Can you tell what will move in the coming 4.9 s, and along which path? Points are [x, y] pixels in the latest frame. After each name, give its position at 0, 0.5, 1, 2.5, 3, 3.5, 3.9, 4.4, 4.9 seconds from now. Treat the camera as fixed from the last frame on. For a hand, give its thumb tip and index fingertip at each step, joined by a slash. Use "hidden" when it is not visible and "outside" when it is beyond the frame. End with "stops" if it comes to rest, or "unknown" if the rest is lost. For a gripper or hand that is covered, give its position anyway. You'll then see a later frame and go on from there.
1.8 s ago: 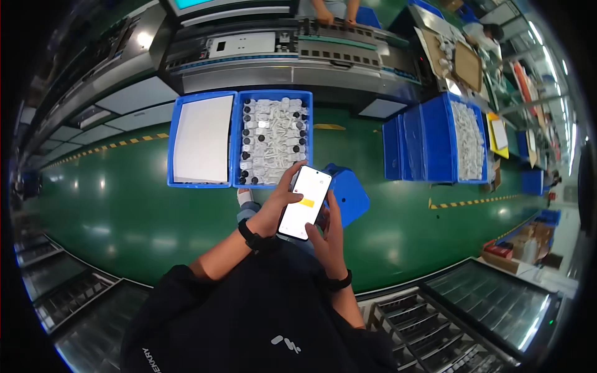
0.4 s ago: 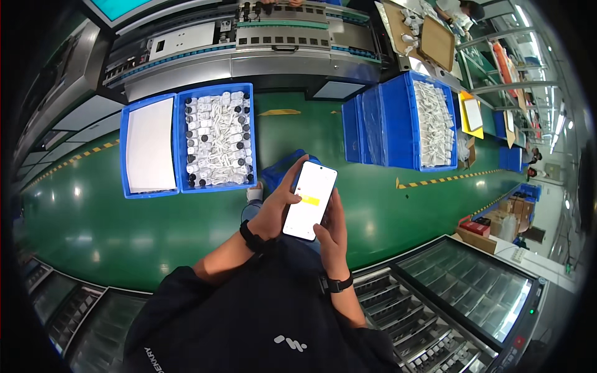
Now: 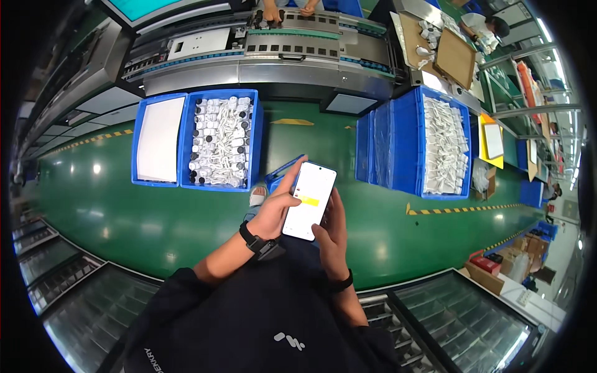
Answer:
smartphone with blue case: [309, 201] [356, 194] [337, 159] [323, 155] [322, 152] [322, 152] [325, 152] [324, 152] [316, 148]
left hand: [299, 204]/[306, 160] [351, 206]/[342, 154] [331, 173]/[327, 123] [313, 170]/[316, 113] [309, 161]/[315, 110] [307, 159]/[317, 114] [309, 155]/[319, 111] [306, 152]/[318, 112] [299, 147]/[320, 124]
right hand: [316, 228]/[333, 191] [365, 217]/[372, 177] [346, 180]/[357, 145] [336, 171]/[350, 137] [336, 168]/[348, 134] [335, 170]/[349, 134] [326, 172]/[349, 132] [336, 176]/[351, 135] [329, 175]/[344, 138]

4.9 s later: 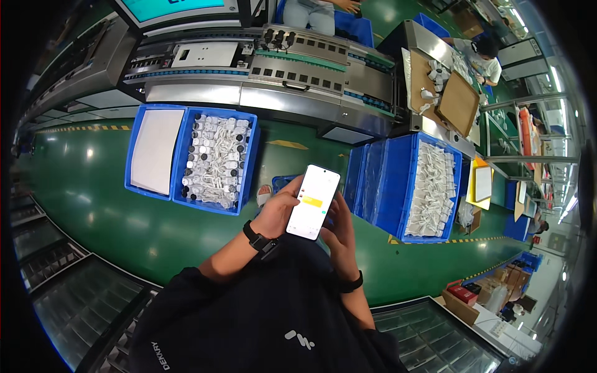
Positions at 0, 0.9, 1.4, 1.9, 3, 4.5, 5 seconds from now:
smartphone with blue case: [312, 202] [311, 196] [319, 224] [309, 202] [321, 177] stops
blue plastic stool: [284, 186] [284, 186] [284, 186] [314, 179] hidden hidden hidden
left hand: [298, 202]/[319, 176] [301, 205]/[315, 172] [319, 226]/[319, 206] [310, 205]/[309, 190] [315, 175]/[319, 164] [316, 184]/[317, 164] [316, 184]/[318, 165]
right hand: [322, 229]/[339, 193] [335, 223]/[341, 203] [330, 217]/[329, 208] [315, 192]/[316, 181] [327, 185]/[329, 167] stops

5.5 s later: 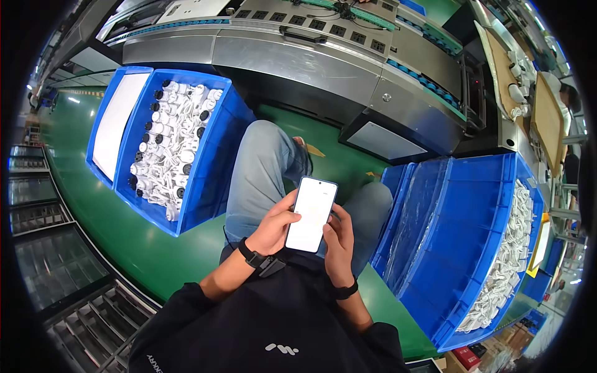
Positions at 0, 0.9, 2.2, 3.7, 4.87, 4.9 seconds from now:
right hand: [324, 227]/[332, 205] [319, 235]/[333, 205] [319, 231]/[337, 202] [316, 234]/[331, 204] stops

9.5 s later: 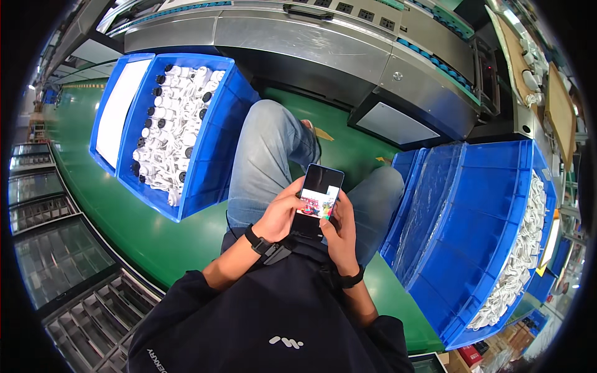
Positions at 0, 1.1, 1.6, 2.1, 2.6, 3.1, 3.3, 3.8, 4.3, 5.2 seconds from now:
right hand: [322, 220]/[338, 189] [322, 220]/[338, 189] [304, 227]/[343, 187] [308, 225]/[341, 188] [315, 222]/[342, 188] [327, 219]/[341, 189] [326, 218]/[341, 188] [322, 220]/[340, 187] [321, 223]/[338, 188] [327, 213]/[340, 188]

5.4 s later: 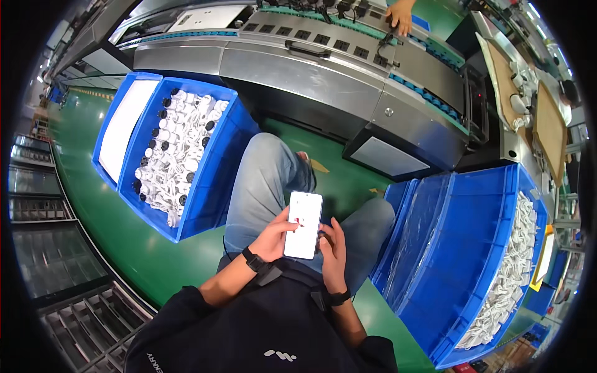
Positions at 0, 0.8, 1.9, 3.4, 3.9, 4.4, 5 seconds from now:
smartphone with blue case: [303, 226] [236, 192] [215, 289] [227, 272] [221, 265] hidden hidden
left hand: [298, 224]/[307, 205] [241, 198]/[230, 177] [222, 295]/[219, 281] [216, 288]/[227, 274] [216, 274]/[217, 260] [219, 262]/[219, 245] [224, 254]/[226, 243]
right hand: [322, 240]/[333, 220] [318, 229]/[323, 215] [300, 234]/[301, 224] [292, 223]/[293, 216] [296, 231]/[297, 222] [305, 231]/[306, 222] [305, 220]/[305, 212]

